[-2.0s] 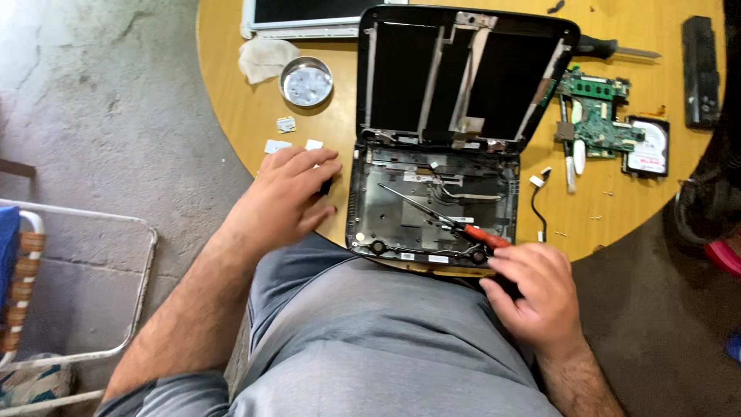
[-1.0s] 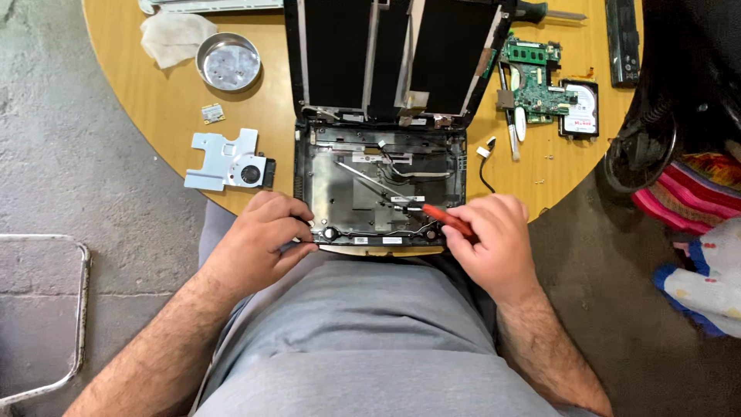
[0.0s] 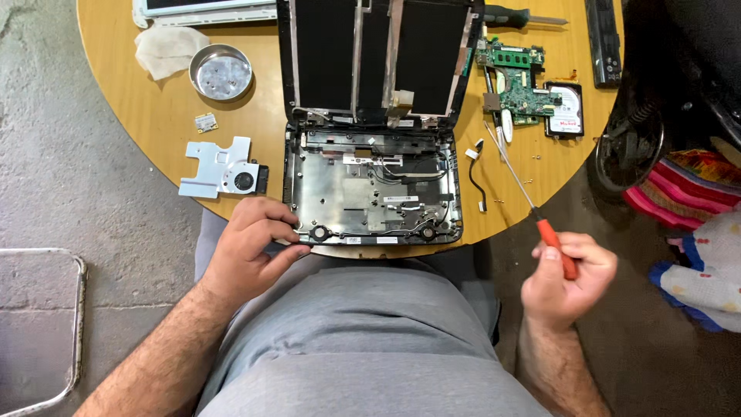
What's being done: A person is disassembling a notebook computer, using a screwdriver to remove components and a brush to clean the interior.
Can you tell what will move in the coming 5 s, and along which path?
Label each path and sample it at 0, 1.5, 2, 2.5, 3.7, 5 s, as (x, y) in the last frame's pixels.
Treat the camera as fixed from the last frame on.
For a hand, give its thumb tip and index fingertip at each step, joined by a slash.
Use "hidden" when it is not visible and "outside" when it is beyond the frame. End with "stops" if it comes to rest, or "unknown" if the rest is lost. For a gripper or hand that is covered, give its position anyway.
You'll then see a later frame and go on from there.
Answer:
black laptop casing: (373, 127) (368, 141) (368, 144) (368, 139) (376, 133) (377, 135)
red-handled screwdriver: (533, 208) (463, 186) (454, 170) (454, 170) (454, 170) hidden
left hand: (310, 246)/(296, 241) (310, 247)/(300, 247) (306, 247)/(298, 247) (301, 245)/(295, 244) (274, 161)/(258, 125) (269, 113)/(260, 88)
right hand: (556, 247)/(573, 251) (451, 244)/(464, 214) (427, 228)/(425, 228) (416, 251)/(422, 228) (440, 246)/(444, 236) (485, 264)/(484, 253)

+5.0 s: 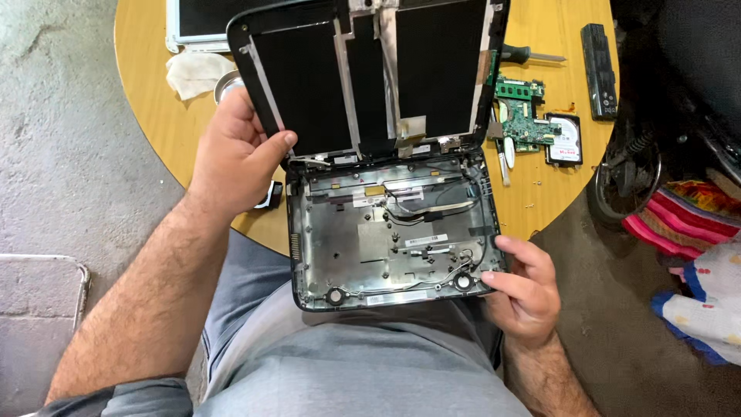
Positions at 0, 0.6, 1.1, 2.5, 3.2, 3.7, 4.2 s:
black laptop casing: (387, 160) (382, 183) (380, 182) (371, 189) (420, 208) (415, 192) (435, 261)
left hand: (289, 137)/(283, 114) (299, 153)/(294, 128) (299, 153)/(299, 132) (315, 298)/(339, 185) (379, 311)/(338, 178) (359, 255)/(315, 171) (343, 213)/(344, 204)
right hand: (487, 286)/(487, 275) (508, 284)/(513, 272) (501, 283)/(507, 271) (489, 213)/(496, 177) (510, 223)/(504, 176) (475, 215)/(488, 170) (491, 256)/(496, 234)

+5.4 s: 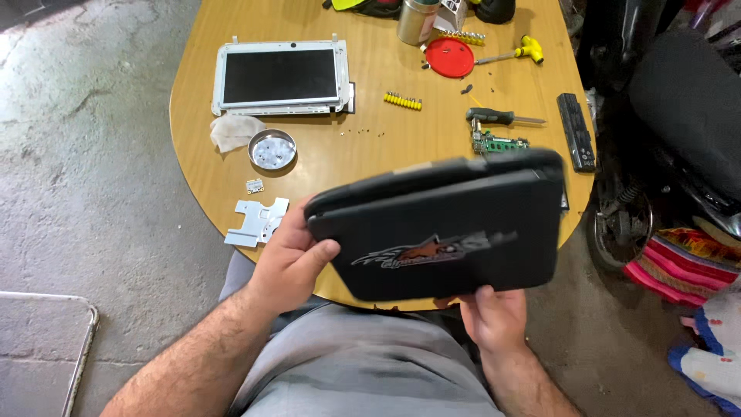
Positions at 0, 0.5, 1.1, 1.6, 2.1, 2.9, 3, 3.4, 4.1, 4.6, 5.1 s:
black laptop casing: (438, 229) (427, 269) (451, 234) (428, 273) (423, 257) (400, 263) (401, 269) (403, 281) (406, 297) (403, 300) (397, 289)
left hand: (337, 245)/(337, 198) (321, 219)/(328, 189) (328, 247)/(338, 236) (308, 248)/(329, 208) (324, 262)/(326, 253) (300, 248)/(305, 191) (300, 266)/(306, 193) (305, 284)/(314, 207) (298, 292)/(316, 218) (295, 299)/(311, 221) (282, 248)/(301, 218)
right hand: (483, 290)/(477, 258) (512, 299)/(537, 262) (552, 283)/(543, 281) (522, 297)/(553, 257) (519, 287)/(514, 270) (503, 311)/(491, 248) (510, 312)/(497, 253) (515, 315)/(496, 256) (524, 332)/(496, 263) (496, 320)/(490, 266) (490, 336)/(468, 268)

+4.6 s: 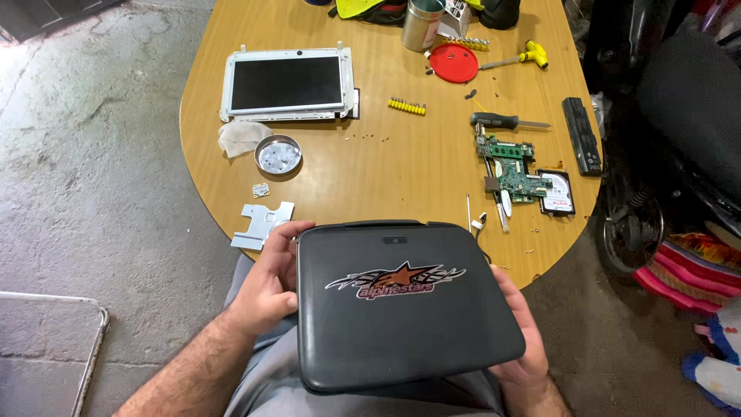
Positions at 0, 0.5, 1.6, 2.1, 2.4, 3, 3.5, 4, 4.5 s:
black laptop casing: (405, 303) (400, 293) (386, 242) (401, 250) (399, 251) (392, 242) (398, 227) (399, 223) (401, 219)
left hand: (298, 301)/(315, 225) (287, 251)/(305, 223) (295, 198)/(306, 228) (317, 232)/(308, 248) (317, 235)/(313, 251) (330, 248)/(336, 210) (329, 243)/(322, 208) (330, 257)/(321, 217) (333, 280)/(332, 242)
right hand: (499, 324)/(493, 271) (492, 341)/(472, 273) (497, 340)/(467, 288) (536, 339)/(518, 275) (527, 340)/(503, 278) (497, 310)/(476, 289) (484, 304)/(479, 278) (449, 339)/(470, 285) (452, 330)/(474, 276)

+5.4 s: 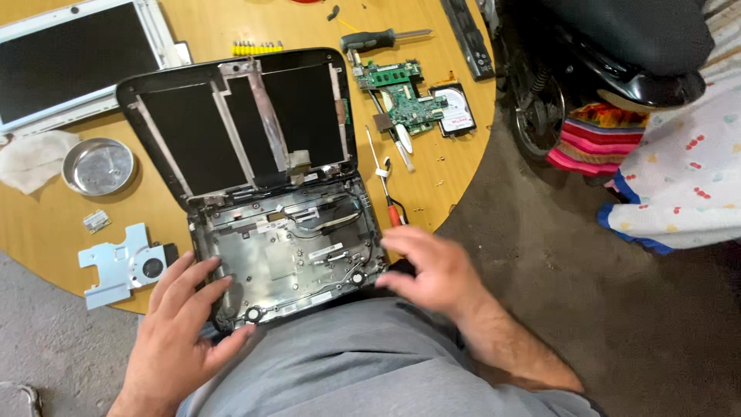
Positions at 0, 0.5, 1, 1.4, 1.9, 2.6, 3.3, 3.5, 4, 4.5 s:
black laptop casing: (276, 195) (265, 195) (258, 195) (257, 199) (260, 199) (265, 197) (253, 199) (253, 198) (261, 199) (262, 197)
long black paintbrush: (388, 125) (381, 124) (379, 136) (386, 138) (382, 138) (540, 195) (433, 208) (403, 194) (415, 199) (413, 186)
left hand: (253, 326)/(227, 279) (231, 285)/(223, 273) (215, 286)/(214, 288) (213, 286)/(211, 287) (215, 285)/(214, 285) (221, 284)/(217, 288) (254, 336)/(224, 307) (248, 337)/(222, 308) (250, 326)/(221, 312) (250, 325)/(226, 310)
right hand: (376, 287)/(376, 240) (395, 173)/(400, 162) (395, 168)/(396, 153) (418, 165)/(410, 145) (418, 163)/(406, 146) (463, 206)/(506, 139) (374, 207)/(369, 198) (354, 195)/(351, 193) (368, 201)/(365, 206) (365, 194)/(368, 194)

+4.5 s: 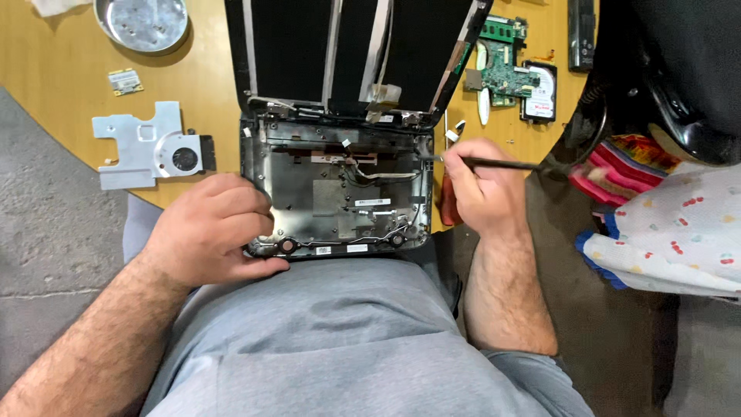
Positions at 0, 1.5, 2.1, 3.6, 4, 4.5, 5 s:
black laptop casing: (340, 120) (343, 133) (342, 132) (343, 135) (337, 132) stops
long black paintbrush: (504, 164) (515, 209) (556, 224) (382, 200) (349, 211) (354, 210) (375, 219)
left hand: (292, 256)/(267, 232) (296, 254)/(269, 232) (294, 266)/(265, 232) (276, 259)/(250, 238) (262, 256)/(245, 240) (263, 263)/(246, 241) (266, 259)/(254, 244)
right hand: (446, 155)/(446, 156) (439, 210)/(436, 229) (496, 204)/(481, 201) (324, 228)/(339, 235) (286, 226)/(294, 223) (280, 238)/(285, 241) (307, 244)/(316, 249)

